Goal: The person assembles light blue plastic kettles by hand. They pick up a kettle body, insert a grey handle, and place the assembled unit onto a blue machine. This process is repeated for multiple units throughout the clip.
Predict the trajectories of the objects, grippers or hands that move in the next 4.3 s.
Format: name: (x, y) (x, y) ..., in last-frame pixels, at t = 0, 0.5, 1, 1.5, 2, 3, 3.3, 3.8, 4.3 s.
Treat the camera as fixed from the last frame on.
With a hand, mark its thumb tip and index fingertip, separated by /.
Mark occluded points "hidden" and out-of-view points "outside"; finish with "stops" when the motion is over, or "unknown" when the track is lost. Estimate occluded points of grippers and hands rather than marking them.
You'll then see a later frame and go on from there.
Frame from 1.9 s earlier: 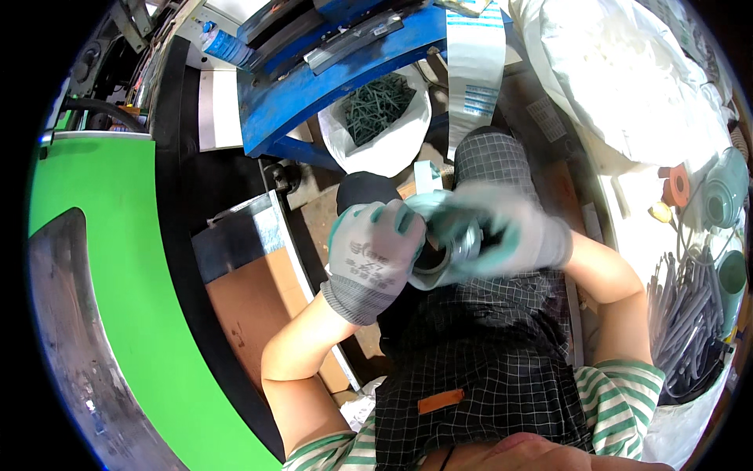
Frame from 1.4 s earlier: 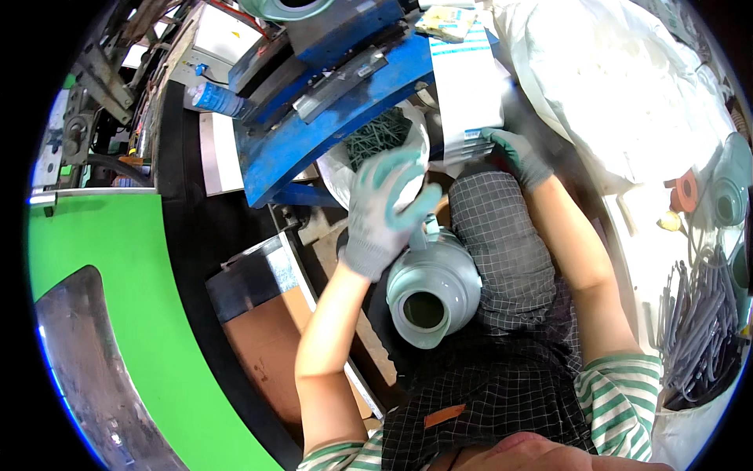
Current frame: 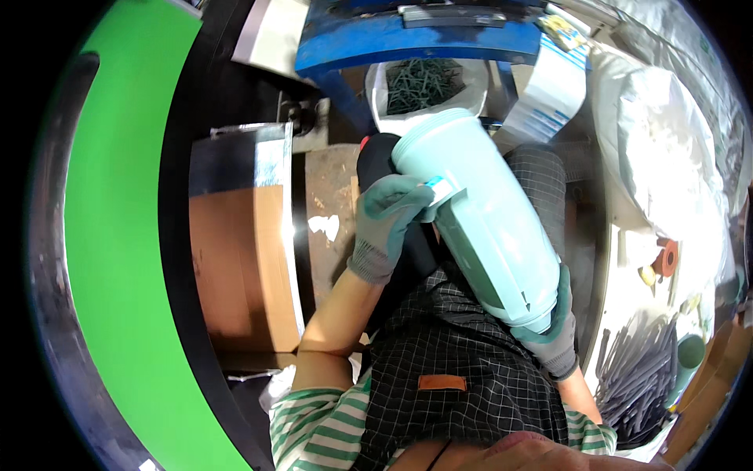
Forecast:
light blue kettle body: (482, 218) (470, 223) (541, 222) (709, 123) hidden outside stops
light blue kettle body: outside outside outside outside (484, 250) (494, 248) (493, 246) (509, 244) (466, 249)
grey curved handle: hidden hidden hidden hidden hidden hidden (688, 327) (725, 217) (358, 26)
left hand: (421, 196)/(422, 187) (423, 205)/(414, 191) (458, 131)/(447, 97) (544, 92)/(533, 56) (472, 289)/(471, 269) (459, 281)/(457, 267) (458, 284)/(459, 276) (458, 219)/(441, 140) (338, 116)/(356, 127)
right hand: (509, 327)/(565, 264) (502, 325)/(552, 277) (567, 334)/(589, 253) (698, 236)/(705, 202) outside (682, 343)/(686, 350) (686, 338)/(684, 348) (712, 311)/(703, 281) (461, 295)/(499, 223)

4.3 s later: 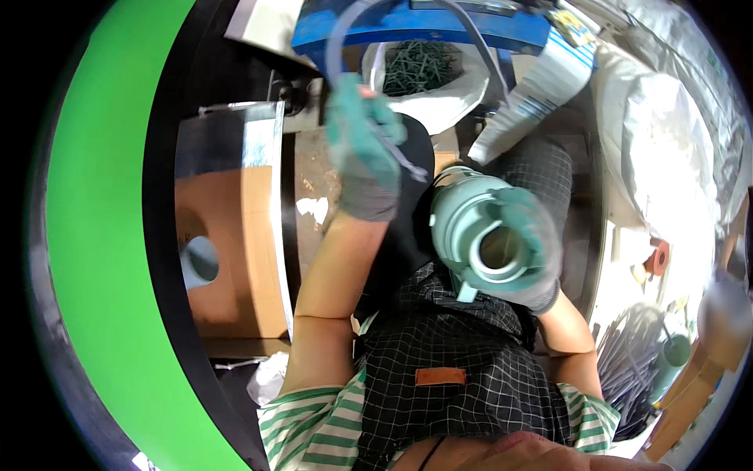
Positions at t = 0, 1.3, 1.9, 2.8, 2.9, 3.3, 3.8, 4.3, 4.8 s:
light blue kettle body: (480, 230) (471, 249) (473, 251) (722, 292) (706, 297) (684, 304) stops
light blue kettle body: (198, 261) (198, 261) (198, 261) (198, 261) (234, 239) (233, 226) outside (593, 458) (612, 445)
grey curved handle: (394, 6) (485, 87) (472, 127) hidden hidden hidden hidden hidden hidden
left hand: (363, 91)/(379, 104) (398, 193)/(373, 158) (476, 326)/(491, 262) (305, 195)/(285, 200) (280, 222)/(270, 236) (248, 234)/(247, 234) (299, 232)/(301, 200) (515, 287)/(533, 245) (489, 295)/(486, 271)
right hand: (473, 274)/(516, 205) (533, 180)/(526, 118) (543, 195)/(543, 177) (675, 265)/(673, 253) (689, 279)/(690, 271) (677, 231)/(683, 217) (571, 193)/(549, 159) (485, 268)/(521, 230) (470, 271)/(485, 236)

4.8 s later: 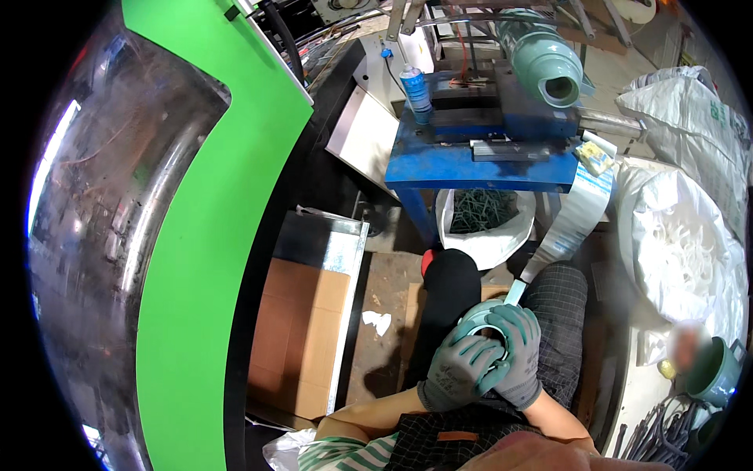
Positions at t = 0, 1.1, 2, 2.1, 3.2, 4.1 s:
light blue kettle body: (488, 337) (496, 328) (498, 328) (498, 328) (507, 316) (509, 315)
left hand: (498, 368)/(497, 349) (497, 364)/(504, 337) (502, 364)/(507, 305) (502, 365)/(507, 304) (498, 350)/(498, 328) (500, 309)/(508, 296)
right hand: (483, 347)/(495, 319) (487, 349)/(491, 305) (636, 287)/(639, 282) (653, 277)/(655, 275) (518, 349)/(518, 329) (513, 347)/(513, 335)

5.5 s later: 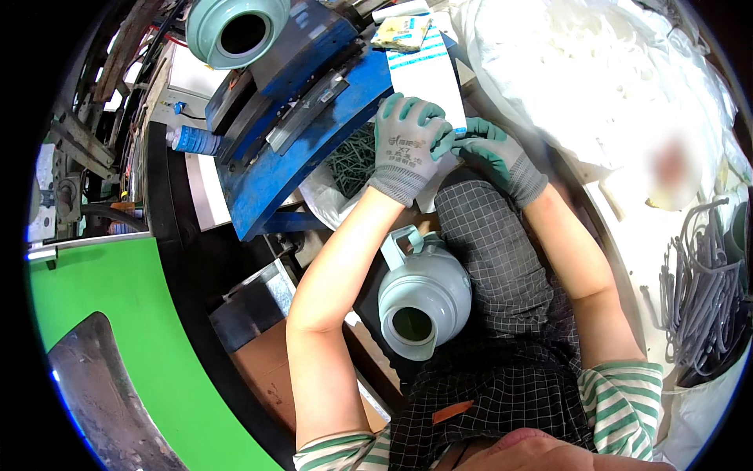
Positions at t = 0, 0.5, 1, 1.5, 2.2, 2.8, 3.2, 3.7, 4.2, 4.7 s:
light blue kettle body: (235, 26) (235, 26) (235, 26) (235, 26) (235, 26) (329, 338) (404, 359) (424, 336) (442, 325) (384, 376)
light blue kettle body: (424, 297) (450, 303) (449, 277) (448, 282) (506, 184) (300, 25) (205, 33) (233, 16) stops
grey curved handle: hidden hidden hidden hidden hidden hidden hidden hidden (717, 221) (422, 351)
blue and white barcode sticker: (459, 133) (390, 251) (370, 298) (386, 294) hidden hidden hidden hidden hidden hidden
left hand: (445, 143)/(443, 129) (396, 264)/(388, 258) (361, 309)/(363, 302) (384, 302)/(371, 298) (324, 99)/(259, 71) (386, 362)/(354, 376) (429, 371)/(420, 365) (429, 361)/(406, 372) (442, 356)/(426, 359) (348, 355)/(319, 329)
right hand: (464, 140)/(453, 127) (543, 279)/(519, 273) (525, 373)/(545, 272) (519, 366)/(543, 285) (631, 316)/(622, 222) (475, 50)/outside (227, 10)/outside (550, 181)/(565, 149) (698, 242)/(699, 227) (443, 393)/(429, 322)

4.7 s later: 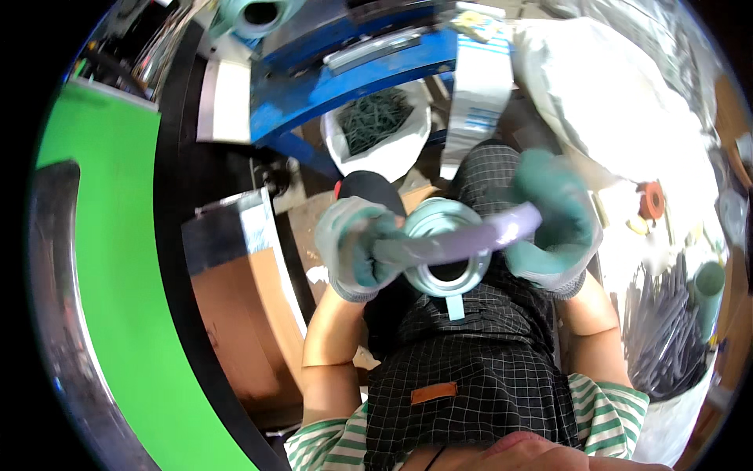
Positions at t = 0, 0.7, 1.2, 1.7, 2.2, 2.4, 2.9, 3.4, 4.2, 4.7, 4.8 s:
light blue kettle body: (445, 245) (461, 269) (455, 288) (438, 289) (451, 288) (451, 286) (448, 281) (447, 256) (492, 175) (434, 264) (435, 263)
grey curved handle: (471, 240) (388, 150) (482, 201) (405, 139) (425, 167) (394, 182) (416, 151) (443, 98) (590, 84) (504, 100) (500, 85)
blue and white barcode sticker: hidden hidden hidden hidden hidden hidden hidden hidden (425, 250) (373, 324) (375, 329)
left hand: (391, 235)/(366, 204) (375, 176)/(395, 191) (446, 288)/(457, 274) (325, 217)/(354, 230) (470, 367)/(452, 330) (468, 362)/(450, 320) (447, 331)/(445, 299) (438, 252)/(432, 212) (409, 288)/(422, 257) (395, 305)/(400, 284) (399, 300)/(403, 278)
right hand: (490, 280)/(520, 174) (502, 320)/(520, 220) (495, 321)/(496, 273) (514, 182)/(520, 130) (473, 206)/(451, 167) (476, 224)/(455, 178) (457, 175)/(448, 161) (496, 141)/(484, 118) (617, 127)/(606, 124) (547, 154)/(540, 143) (558, 155)/(545, 136)

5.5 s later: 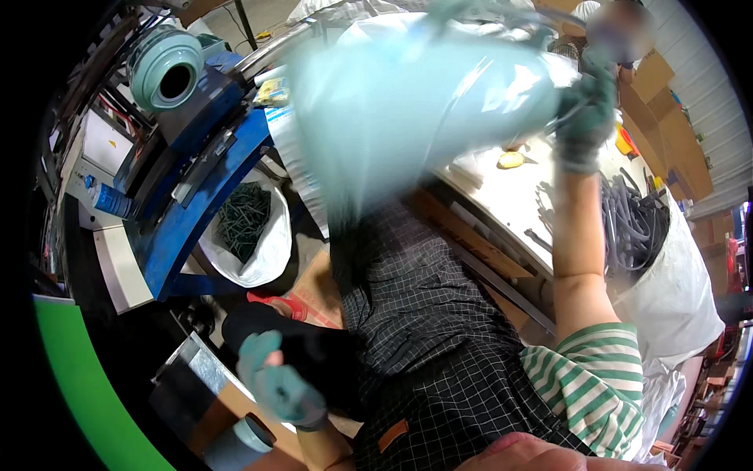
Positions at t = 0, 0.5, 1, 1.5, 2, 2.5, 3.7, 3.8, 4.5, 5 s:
light blue kettle body: (418, 112) (493, 114) (551, 122) (591, 131) stops
light blue kettle body: (239, 445) (239, 445) (204, 400) (225, 410) (236, 373) (298, 349) (274, 317) (229, 295) (337, 320) (327, 309)
left hand: (279, 364)/(274, 347) (294, 362)/(283, 350) (236, 389)/(240, 395) (215, 413)/(218, 419) (257, 383)/(251, 365) (366, 344)/(337, 328) (328, 336)/(305, 327) (307, 317)/(248, 314) (386, 346)/(319, 308) (370, 319)/(309, 303)
right hand: (588, 72)/(578, 72) (565, 102)/(557, 96) (424, 208)/(412, 192) (387, 249)/(376, 239) (378, 255)/(313, 172) (330, 341)/(308, 306) (322, 345)/(275, 305) (284, 312)/(242, 278) (442, 123)/(441, 115) (392, 171)/(385, 157)

